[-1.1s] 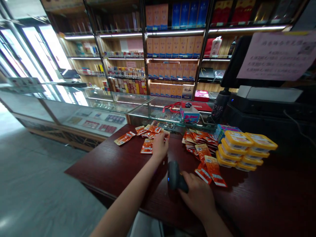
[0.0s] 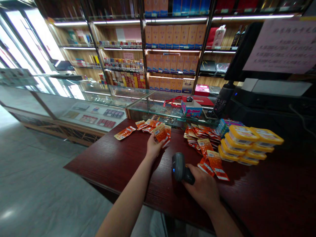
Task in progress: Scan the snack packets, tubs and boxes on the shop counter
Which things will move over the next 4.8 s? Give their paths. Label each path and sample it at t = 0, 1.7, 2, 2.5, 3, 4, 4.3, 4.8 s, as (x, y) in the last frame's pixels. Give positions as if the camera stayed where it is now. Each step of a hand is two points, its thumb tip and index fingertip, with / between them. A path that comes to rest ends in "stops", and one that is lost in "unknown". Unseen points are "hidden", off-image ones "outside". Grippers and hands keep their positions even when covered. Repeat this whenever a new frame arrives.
black handheld barcode scanner: (181, 169) (185, 159) (181, 164) (179, 172) stops
orange snack packet: (159, 133) (169, 138) (166, 136) (175, 142) (190, 155) (193, 153) stops
left hand: (167, 139)/(162, 132) (172, 145)/(169, 137) (171, 143)/(167, 136) (172, 142)/(169, 141) (181, 147)/(179, 141) (159, 130)/(158, 128) (156, 124)/(150, 123) (156, 123)/(145, 114)
right hand: (185, 178)/(184, 167) (180, 170)/(181, 162) (181, 176)/(183, 168) (185, 183)/(184, 171) (186, 182)/(185, 169) stops

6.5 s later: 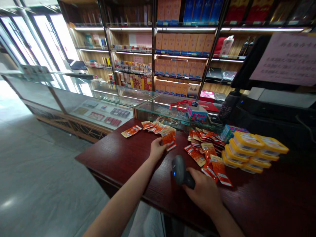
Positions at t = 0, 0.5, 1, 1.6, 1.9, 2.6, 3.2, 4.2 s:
black handheld barcode scanner: (181, 172) (182, 173) (182, 174) (183, 174) (183, 174) (183, 171) (186, 160) (180, 177)
orange snack packet: (169, 140) (184, 145) (191, 148) stops
orange snack packet: hidden hidden hidden hidden hidden (159, 130) (167, 139) (178, 141)
left hand: (171, 145)/(169, 141) (185, 146)/(180, 146) (186, 148)/(185, 150) (172, 132)/(163, 126) (167, 133)/(160, 128) (165, 136)/(162, 131) (171, 145)/(168, 139) (177, 141)/(174, 144)
right hand: (186, 182)/(185, 173) (189, 182)/(187, 172) (190, 183)/(188, 173) (191, 182)/(188, 171) (191, 182)/(188, 172) (190, 180)/(188, 171) (181, 169)/(181, 159) (189, 188)/(186, 176)

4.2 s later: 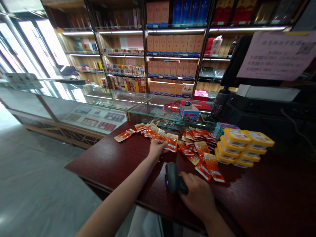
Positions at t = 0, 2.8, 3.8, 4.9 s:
black handheld barcode scanner: (173, 179) (172, 162) (174, 176) (175, 176)
orange snack packet: hidden (152, 139) hidden (184, 145)
left hand: (170, 143)/(167, 145) (158, 146)/(154, 139) unknown
right hand: (183, 189)/(179, 177) (169, 175)/(171, 166) (182, 186)/(179, 174) (183, 185)/(180, 173)

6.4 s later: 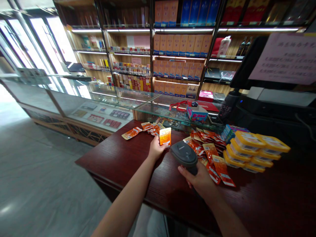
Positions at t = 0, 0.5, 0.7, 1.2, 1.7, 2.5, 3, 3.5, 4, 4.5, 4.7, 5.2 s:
black handheld barcode scanner: hidden hidden hidden (179, 174) (181, 173) (181, 175) (181, 174) (182, 171) (179, 156) (179, 157) (179, 161) (180, 172)
orange snack packet: hidden (168, 138) (168, 138) (166, 136) (183, 139) hidden hidden hidden hidden hidden hidden hidden
orange snack packet: hidden hidden hidden hidden hidden hidden (160, 138) (160, 140) (164, 138) (164, 139) (163, 138) (168, 139)

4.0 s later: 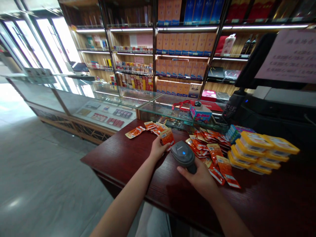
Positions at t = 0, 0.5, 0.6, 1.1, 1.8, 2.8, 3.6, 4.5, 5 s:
black handheld barcode scanner: (183, 155) (183, 156) (183, 161) (184, 172) (185, 171) (185, 172) (187, 167) (187, 153) (183, 173)
orange snack packet: (167, 138) (167, 138) (166, 138) (171, 138) (194, 139) hidden hidden hidden hidden
orange snack packet: hidden hidden hidden hidden (164, 129) (163, 136) (167, 137) stops
left hand: (171, 144)/(168, 136) (171, 144)/(168, 136) (170, 143)/(167, 135) (172, 138)/(168, 141) (200, 141)/(196, 144) (162, 139)/(160, 139) (172, 143)/(166, 136) (173, 144)/(168, 136) (168, 140)/(166, 138)
right hand: (178, 168)/(180, 157) (180, 168)/(180, 157) (183, 172)/(184, 164) (191, 181)/(190, 172) (192, 180)/(190, 169) (191, 181)/(190, 171) (190, 176)/(190, 168) (180, 163)/(181, 158) (191, 182)/(189, 171)

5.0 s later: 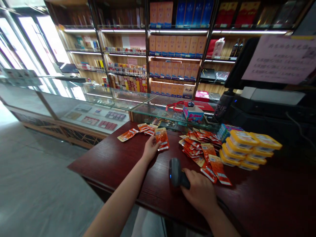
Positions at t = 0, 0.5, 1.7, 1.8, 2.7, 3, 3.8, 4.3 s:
black handheld barcode scanner: (177, 174) (178, 173) (178, 175) (178, 175) (178, 175) (179, 175) (182, 168) (181, 170)
orange snack packet: (162, 139) (178, 134) hidden hidden hidden hidden hidden hidden
orange snack packet: (128, 135) (128, 135) (128, 135) (128, 135) (131, 142) (132, 144) (155, 145) (156, 145)
left hand: (162, 142)/(159, 140) (176, 135)/(171, 137) (154, 133)/(150, 126) (153, 133)/(147, 127) (139, 139)/(138, 136) (131, 144)/(128, 142) (155, 143)/(154, 140) (156, 144)/(155, 140)

